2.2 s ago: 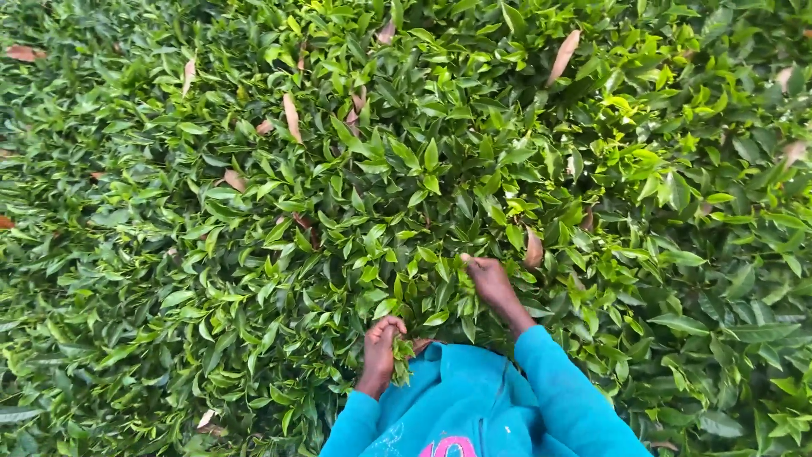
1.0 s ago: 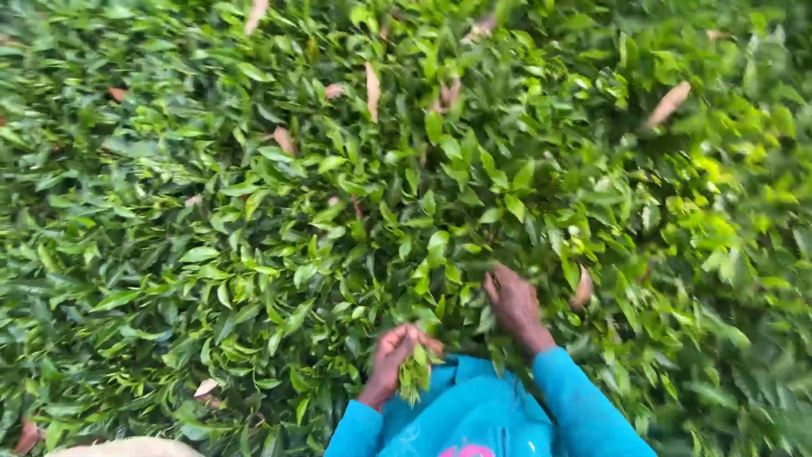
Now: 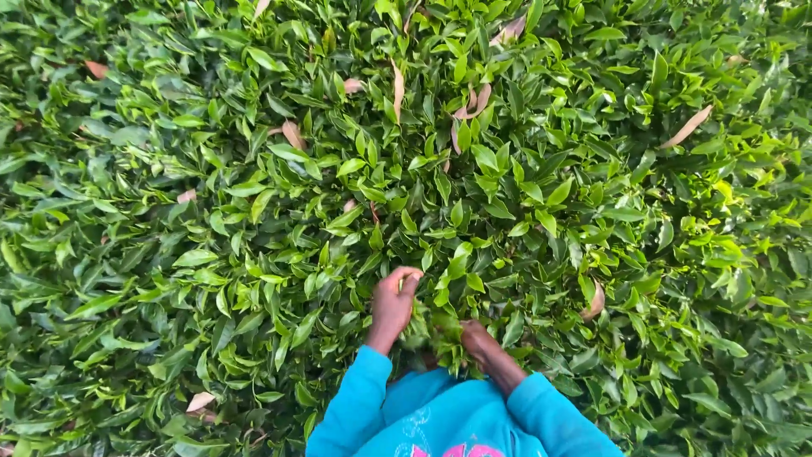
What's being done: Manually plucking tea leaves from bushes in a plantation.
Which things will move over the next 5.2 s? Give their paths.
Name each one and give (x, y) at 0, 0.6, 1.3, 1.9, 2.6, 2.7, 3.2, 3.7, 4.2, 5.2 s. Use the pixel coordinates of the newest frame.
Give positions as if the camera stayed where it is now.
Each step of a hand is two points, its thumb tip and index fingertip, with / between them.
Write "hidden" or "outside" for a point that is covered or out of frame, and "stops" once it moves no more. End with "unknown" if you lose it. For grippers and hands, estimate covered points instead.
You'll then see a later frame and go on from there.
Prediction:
bunch of green tea leaves: (414, 328) (439, 314) (435, 286) (457, 258) (457, 262) (444, 259) (401, 269) (422, 241) (445, 288) (352, 292)
bunch of green tea leaves: (450, 348) (486, 342) (479, 322) (472, 324) (483, 328) (485, 322) (498, 297) (507, 313) (504, 318) (505, 310)
left hand: (415, 280)/(422, 275) (454, 291)/(444, 297) (444, 259)/(440, 264) (483, 232)/(460, 245) (473, 239)/(472, 245) (455, 230)/(457, 238) (402, 237)/(403, 233) (424, 211)/(421, 220) (441, 258)/(447, 261) (351, 271)/(340, 273)
right hand: (455, 324)/(455, 329) (490, 303)/(492, 310) (473, 286)/(489, 280) (477, 289)/(481, 290) (498, 298)/(496, 297) (503, 293)/(499, 295) (485, 272)/(495, 275) (512, 277)/(503, 289) (509, 285)/(500, 297) (505, 276)/(499, 284)

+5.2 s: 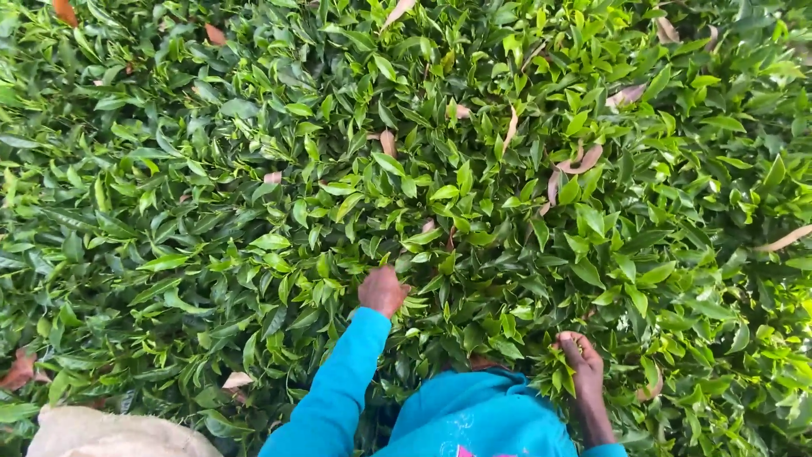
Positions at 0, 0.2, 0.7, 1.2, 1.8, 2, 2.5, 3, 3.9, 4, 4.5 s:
bunch of green tea leaves: (406, 308) (403, 304) (400, 301) (409, 327) (356, 319) (362, 313) (319, 305) (337, 305) (344, 292) (335, 292) (371, 366)
bunch of green tea leaves: (558, 369) (560, 371) (557, 372) (555, 370) (558, 364) (554, 362) (560, 368) (578, 398) (522, 364) (502, 363) (431, 339)
left hand: (410, 288)/(398, 286) (403, 287)/(400, 288) (400, 276)/(399, 281) (399, 304)/(399, 304) (332, 302)/(341, 300) (355, 294)/(354, 296) (289, 293)/(299, 295) (330, 288)/(325, 288) (352, 272)/(352, 275) (325, 264)/(336, 274) (363, 340)/(368, 348)
right hand: (566, 335)/(556, 341) (569, 338)/(560, 340) (568, 339)/(559, 340) (564, 338)/(557, 339) (562, 334)/(557, 334) (558, 331)/(554, 334) (561, 335)/(558, 338) (578, 363)/(575, 364) (506, 323)/(503, 326) (484, 322)/(481, 326) (407, 305)/(405, 310)

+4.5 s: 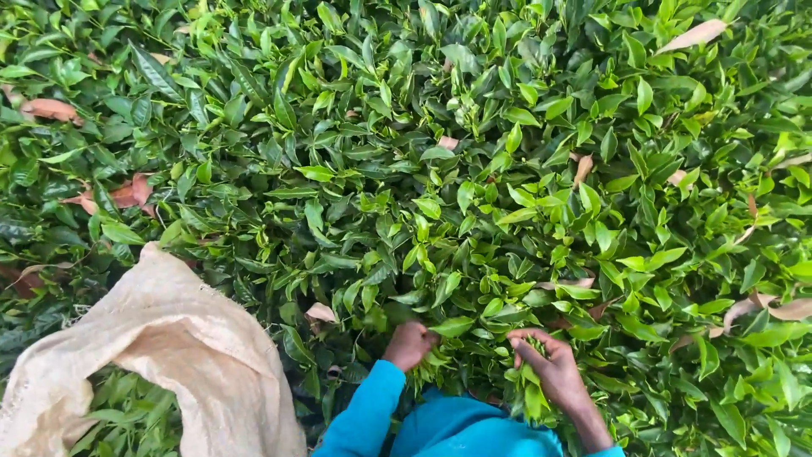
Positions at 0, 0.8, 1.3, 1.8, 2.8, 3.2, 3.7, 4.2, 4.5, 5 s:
bunch of green tea leaves: (433, 362) (413, 274) (429, 269) (411, 246) (473, 224) (480, 229) (482, 201) (488, 215) (504, 203) (472, 266)
bunch of green tea leaves: (528, 387) (499, 317) (518, 352) (536, 361) (544, 381) (547, 385) stops
left hand: (437, 335)/(437, 343) (402, 247)/(405, 254) (417, 237)/(425, 240) (419, 229)/(402, 234) (465, 213)/(469, 217) (478, 205)/(468, 218) (479, 175)/(472, 179) (500, 189)/(494, 190) (510, 194)/(502, 189) (494, 244)/(492, 247)
right hand: (518, 340)/(509, 341) (489, 280)/(493, 286) (522, 311)/(518, 310) (548, 322)/(541, 322) (568, 346)/(553, 351) (576, 350)/(560, 357) (579, 353)/(565, 355) (587, 351)/(570, 353) (580, 349)/(562, 355) (587, 354)/(568, 357)

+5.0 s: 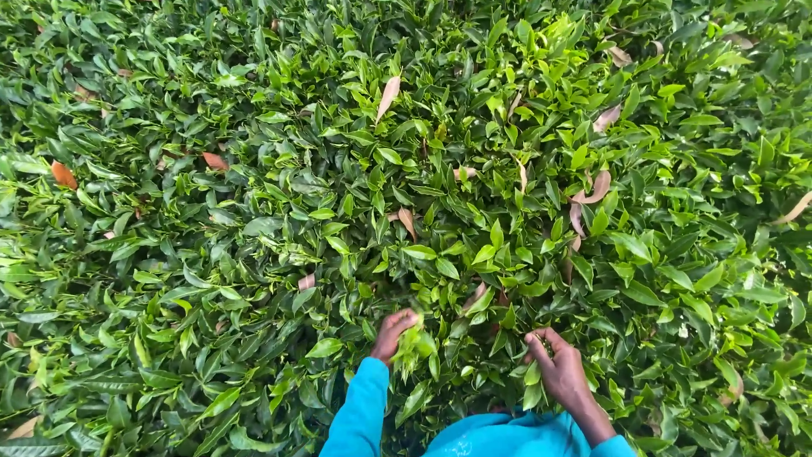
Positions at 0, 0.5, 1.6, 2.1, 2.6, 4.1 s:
bunch of green tea leaves: (412, 345) (387, 353) (372, 265) (402, 264) (377, 261) (415, 288)
bunch of green tea leaves: (532, 382) (525, 373) (533, 379) (545, 378) (548, 378) (555, 387)
left hand: (411, 316)/(414, 317) (371, 326)/(377, 333) (365, 236)/(368, 238) (403, 245)/(392, 252) (375, 231)/(372, 238) (403, 273)/(401, 271)
right hand: (532, 338)/(526, 351) (519, 332)/(516, 347) (533, 335)/(527, 346) (542, 336)/(535, 350) (548, 336)/(541, 350) (552, 340)/(546, 356)

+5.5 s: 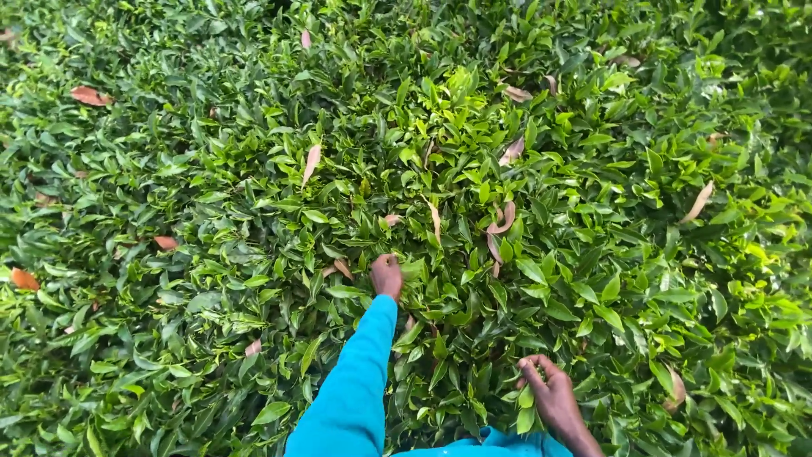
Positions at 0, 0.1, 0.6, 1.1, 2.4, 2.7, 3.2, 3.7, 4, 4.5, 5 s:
bunch of green tea leaves: (411, 274) (409, 267) (391, 246) (407, 252) (411, 234) (432, 224) (436, 220) (390, 236) (442, 225) (434, 244) (466, 292)
bunch of green tea leaves: (525, 406) (521, 404) (531, 404) (531, 398) (531, 389) (531, 388) (525, 372) stops
left hand: (393, 252)/(395, 258) (397, 248)/(397, 256) (374, 229)/(373, 229) (397, 223)/(397, 227) (397, 215)/(402, 209) (420, 203)/(422, 221) (427, 196)/(422, 200) (380, 207)/(374, 215) (438, 205)/(436, 203) (435, 216)/(432, 222) (466, 257)/(470, 265)
right hand: (524, 361)/(520, 376) (519, 360)/(515, 377) (530, 359)/(524, 372) (529, 355)/(523, 370) (528, 345)/(522, 357) (531, 348)/(524, 366) (523, 344)/(516, 351) (523, 343)/(515, 344) (520, 347)/(514, 359) (520, 341)/(514, 356) (523, 333)/(516, 344)

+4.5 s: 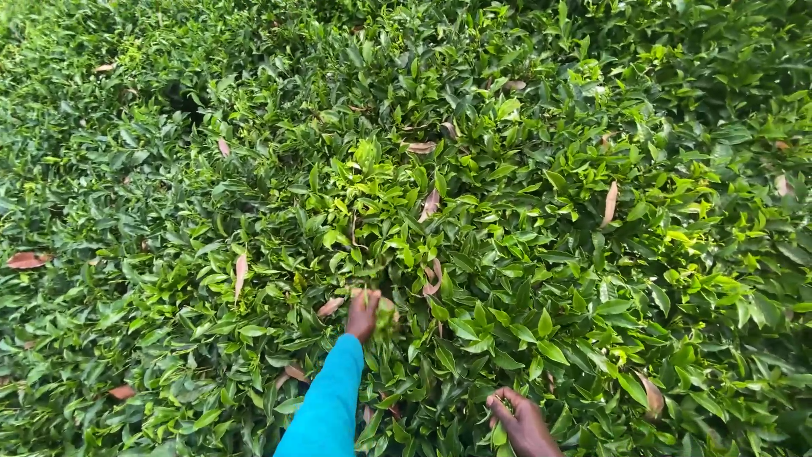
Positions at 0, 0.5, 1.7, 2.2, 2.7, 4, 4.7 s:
bunch of green tea leaves: (386, 317) (422, 365) (442, 374) (459, 360) (462, 417) (380, 411) (401, 411)
bunch of green tea leaves: (499, 433) (500, 436) (490, 394) (512, 394) (512, 360) (558, 425) (557, 428)
left hand: (377, 291)/(379, 295) (412, 329)/(420, 333) (426, 331)/(437, 337) (459, 330)/(443, 331) (440, 370)/(454, 384) (363, 372)/(367, 376) (397, 366)/(400, 370)
right hand: (491, 398)/(490, 415) (489, 390)/(487, 404) (483, 345)/(487, 365) (525, 358)/(512, 359) (505, 320)/(504, 328) (532, 384)/(529, 386) (537, 384)/(531, 386)

